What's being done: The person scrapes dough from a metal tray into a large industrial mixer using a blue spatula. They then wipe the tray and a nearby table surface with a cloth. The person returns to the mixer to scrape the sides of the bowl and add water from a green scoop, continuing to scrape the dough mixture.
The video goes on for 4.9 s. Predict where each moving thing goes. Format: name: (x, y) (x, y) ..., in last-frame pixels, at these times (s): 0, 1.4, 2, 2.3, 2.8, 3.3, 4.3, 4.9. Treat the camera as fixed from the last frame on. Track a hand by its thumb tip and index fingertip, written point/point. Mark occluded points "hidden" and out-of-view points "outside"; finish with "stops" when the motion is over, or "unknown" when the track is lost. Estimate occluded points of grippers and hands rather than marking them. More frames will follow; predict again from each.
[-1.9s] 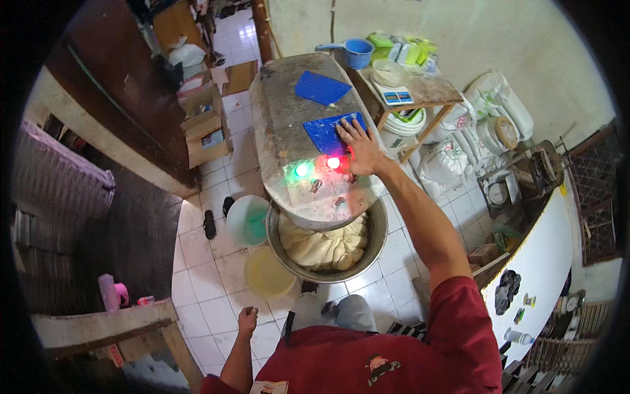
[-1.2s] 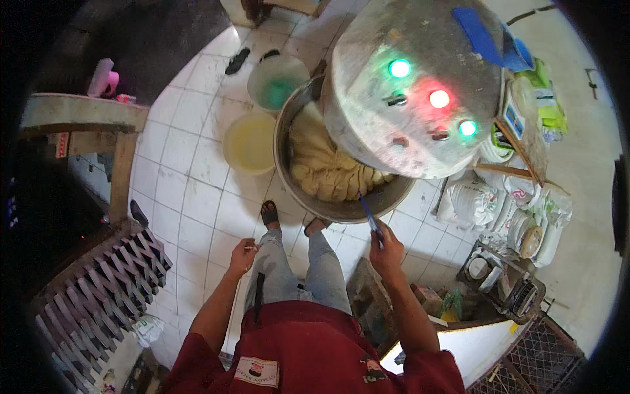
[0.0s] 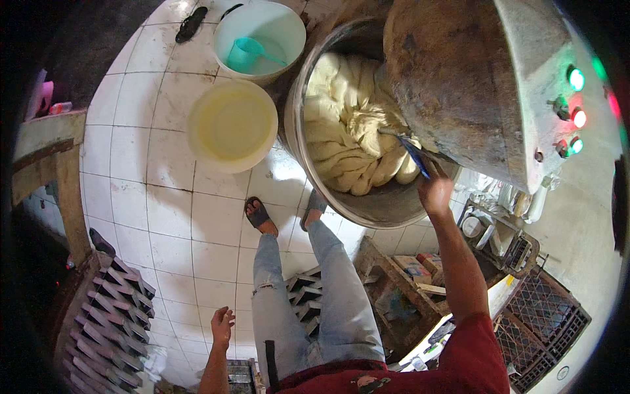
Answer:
blue plastic dough scraper: (414, 157) (410, 158) (390, 141) (411, 157) (400, 146) (385, 139) (370, 141) (386, 168)
left hand: (229, 312)/(227, 307) (235, 316)/(234, 312) (235, 311)/(234, 309) (239, 318)/(239, 315) (235, 321)/(234, 318) stops
right hand: (419, 174)/(418, 155) (408, 173)/(404, 156) (389, 156)/(388, 142) (412, 172)/(408, 156) (408, 164)/(404, 148) (397, 157)/(395, 147) (378, 161)/(376, 147) (398, 179)/(393, 161)

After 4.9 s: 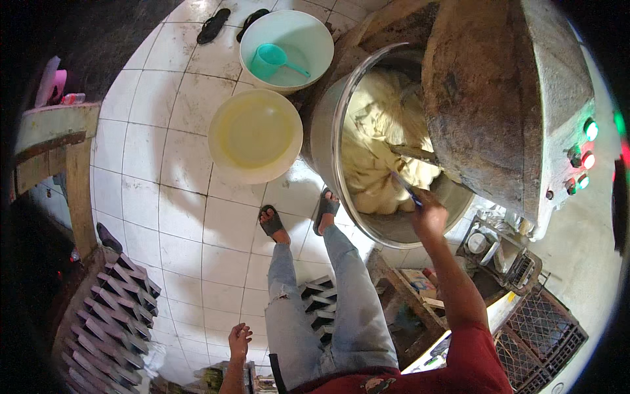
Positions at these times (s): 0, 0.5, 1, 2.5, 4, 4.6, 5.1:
blue plastic dough scraper: (407, 188) (426, 187) (431, 178) (407, 162) (399, 161) (391, 182) (411, 187)
right hand: (417, 199)/(414, 182) (432, 197)/(427, 182) (433, 193)/(431, 176) (414, 178)/(412, 166) (403, 179)/(404, 174) (406, 193)/(400, 177) (417, 195)/(414, 179)

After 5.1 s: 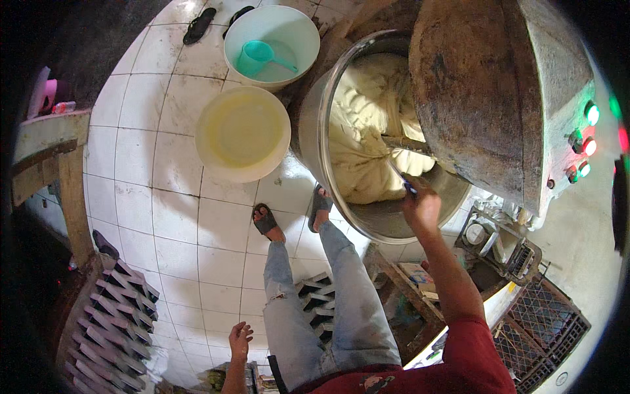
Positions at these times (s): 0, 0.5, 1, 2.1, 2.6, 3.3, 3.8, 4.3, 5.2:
blue plastic dough scraper: (403, 179) (416, 170) (421, 168) (387, 173) (393, 162) (384, 228) (373, 229) (427, 208) (431, 207)
left hand: (245, 327)/(244, 323) (240, 328)/(239, 324) (237, 326)/(237, 324) (244, 325)/(243, 323) (252, 299)/(251, 294) (325, 204)/(311, 193) (347, 207)/(312, 185) (357, 218)/(322, 194) (366, 229)/(330, 210)
right hand: (409, 187)/(406, 170) (419, 188)/(417, 168) (424, 184)/(423, 165) (407, 190)/(402, 170) (406, 186)/(402, 168) (369, 209)/(355, 199) (367, 212)/(368, 211) (381, 211)/(377, 207) (393, 206)/(383, 198)

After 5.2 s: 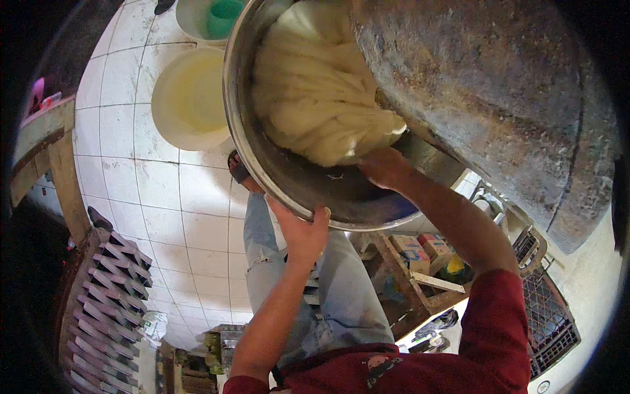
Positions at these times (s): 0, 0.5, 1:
blue plastic dough scraper: (412, 181) (416, 180) (363, 209)
right hand: (364, 177)/(352, 166) (355, 181)/(346, 169) (347, 185)/(347, 182)

